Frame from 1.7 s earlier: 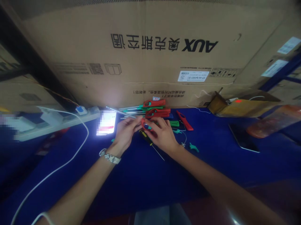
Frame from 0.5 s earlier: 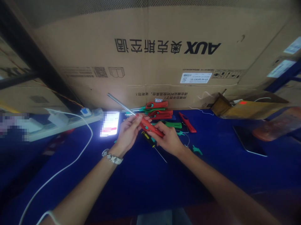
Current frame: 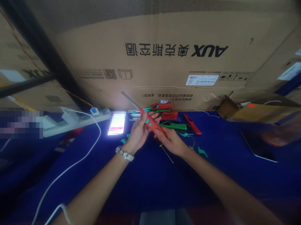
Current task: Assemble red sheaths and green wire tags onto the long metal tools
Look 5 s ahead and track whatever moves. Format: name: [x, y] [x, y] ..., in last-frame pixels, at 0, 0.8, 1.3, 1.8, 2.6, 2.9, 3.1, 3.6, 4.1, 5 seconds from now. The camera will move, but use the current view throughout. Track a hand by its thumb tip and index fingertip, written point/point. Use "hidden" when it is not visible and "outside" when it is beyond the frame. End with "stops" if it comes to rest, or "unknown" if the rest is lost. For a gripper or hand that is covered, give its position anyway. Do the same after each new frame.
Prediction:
red long-neck lighter: [149, 122] [146, 125] [155, 132] [151, 133] [131, 130] [125, 129] [137, 127] [139, 134] [142, 134] [146, 134]
small green collar: hidden hidden [129, 135] [129, 135] [124, 140] [157, 116] [159, 116] [163, 117] [168, 117] hidden
left hand: [148, 111]/[151, 113] [149, 109]/[147, 121] [168, 128]/[161, 135] [159, 131]/[156, 135] unknown
right hand: [156, 130]/[155, 137] [150, 136]/[157, 147] [160, 123]/[161, 126] [159, 127]/[158, 125] [127, 135]/[127, 135] [159, 110]/[158, 113] [174, 106]/[174, 112] [170, 112]/[173, 115] [167, 114]/[167, 114] [146, 129]/[150, 129]

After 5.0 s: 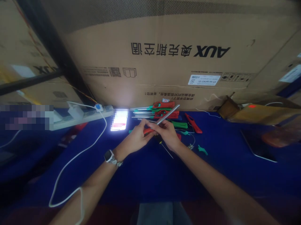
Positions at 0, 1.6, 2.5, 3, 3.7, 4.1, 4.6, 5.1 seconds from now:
red long-neck lighter: [148, 131] [148, 131] [145, 130] [143, 133] [150, 147] [154, 153] [154, 141] [153, 140]
black and yellow screwdriver: [161, 143] [161, 143] [161, 143] [168, 128] [178, 118] [179, 116] [199, 110] [213, 113]
small green collar: hidden [143, 117] [138, 119] [135, 122] hidden hidden hidden hidden
left hand: [156, 132]/[151, 128] [145, 117]/[145, 123] [144, 122]/[143, 124] [140, 125]/[139, 125] [151, 134]/[145, 145] [154, 157]/[159, 152] [157, 134]/[161, 134] [157, 124]/[162, 122]
right hand: [149, 125]/[153, 126] [147, 137]/[150, 139] [159, 130]/[160, 132] [160, 125]/[165, 127] [173, 118]/[176, 117] [174, 117]/[176, 116] [191, 110]/[193, 109] [205, 112]/[206, 112]

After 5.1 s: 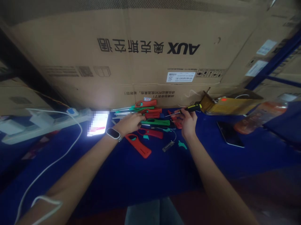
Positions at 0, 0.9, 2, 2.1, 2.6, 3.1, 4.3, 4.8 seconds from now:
black and yellow screwdriver: [183, 111] [164, 117] [138, 120] [140, 119] [142, 108] [154, 108] [183, 128] [174, 126]
left hand: [139, 124]/[145, 121] [144, 126]/[147, 115] [111, 135]/[115, 132] [112, 133]/[115, 130] [129, 120]/[132, 116] [135, 114]/[136, 106] [149, 125]/[152, 119] [163, 141]/[161, 141]
right hand: [181, 109]/[183, 109] [162, 116]/[165, 116] [136, 121]/[136, 123] [139, 122]/[138, 122] [141, 110]/[141, 114] [151, 109]/[149, 109] [180, 124]/[174, 129] [172, 118]/[170, 125]

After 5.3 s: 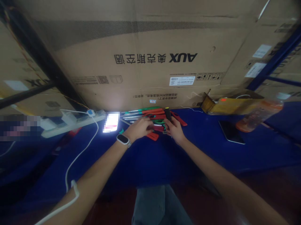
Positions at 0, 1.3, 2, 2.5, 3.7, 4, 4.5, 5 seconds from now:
red long-neck lighter: [148, 134] [148, 134] [148, 134] [148, 134] [139, 130] [140, 132] [141, 133] [144, 135]
black and yellow screwdriver: [169, 121] [180, 121] [177, 127] [170, 119] [158, 114] [157, 117] [154, 120] [159, 115]
red lighter shell half: [158, 128] [157, 119] [156, 119] [153, 119] [143, 120] stops
left hand: [151, 130]/[152, 128] [154, 129]/[155, 126] [149, 114]/[153, 114] [145, 122]/[148, 121] [138, 134]/[143, 132] [138, 137]/[140, 135] [138, 137]/[139, 134] [146, 128]/[145, 122]
right hand: [163, 118]/[167, 122] [176, 119]/[175, 118] [173, 129]/[172, 123] [168, 121]/[169, 116] [153, 110]/[154, 114] [152, 115]/[154, 117] [149, 118]/[151, 120] [156, 111]/[156, 115]

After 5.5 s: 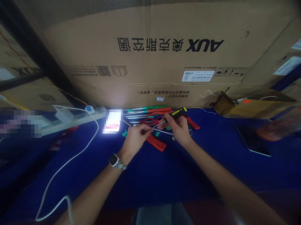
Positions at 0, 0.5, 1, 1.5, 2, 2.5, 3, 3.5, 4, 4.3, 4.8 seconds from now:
black and yellow screwdriver: [169, 118] [169, 119] [168, 119] [176, 117] [171, 122] [176, 119] [175, 120] [172, 121] [167, 124] [165, 124] [163, 125]
left hand: [151, 130]/[153, 131] [152, 130]/[153, 130] [151, 130]/[153, 131] [164, 143]/[161, 129] [163, 145]/[165, 136] [161, 135]/[160, 135] [159, 134]/[159, 136] [161, 147]/[163, 137] stops
right hand: [165, 114]/[165, 118] [164, 115]/[164, 118] [163, 115]/[163, 118] [169, 110]/[172, 116] [164, 120]/[168, 123] [170, 114]/[171, 119] [168, 115]/[169, 120] [164, 119]/[168, 123] [159, 123]/[164, 127] [156, 127]/[158, 128] [160, 131]/[162, 133]

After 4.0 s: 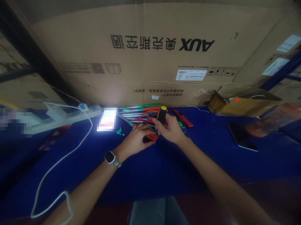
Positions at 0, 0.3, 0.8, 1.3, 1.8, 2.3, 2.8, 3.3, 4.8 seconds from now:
black and yellow screwdriver: [160, 121] [158, 121] [156, 122] [152, 122] [157, 120] [156, 118] [160, 120] [158, 116] [155, 118]
left hand: [155, 142]/[158, 135] [155, 142]/[156, 136] [155, 143]/[157, 135] [154, 125]/[151, 124] [162, 120]/[154, 115] [158, 117]/[160, 114] [147, 141]/[156, 134] [149, 135]/[157, 133] [153, 140]/[158, 131]
right hand: [153, 120]/[157, 124] [149, 124]/[152, 126] [153, 128]/[155, 130] [153, 132]/[156, 130] [154, 128]/[155, 127] [156, 123]/[155, 117] [153, 123]/[159, 120] [151, 116]/[154, 118] [152, 119]/[154, 123]

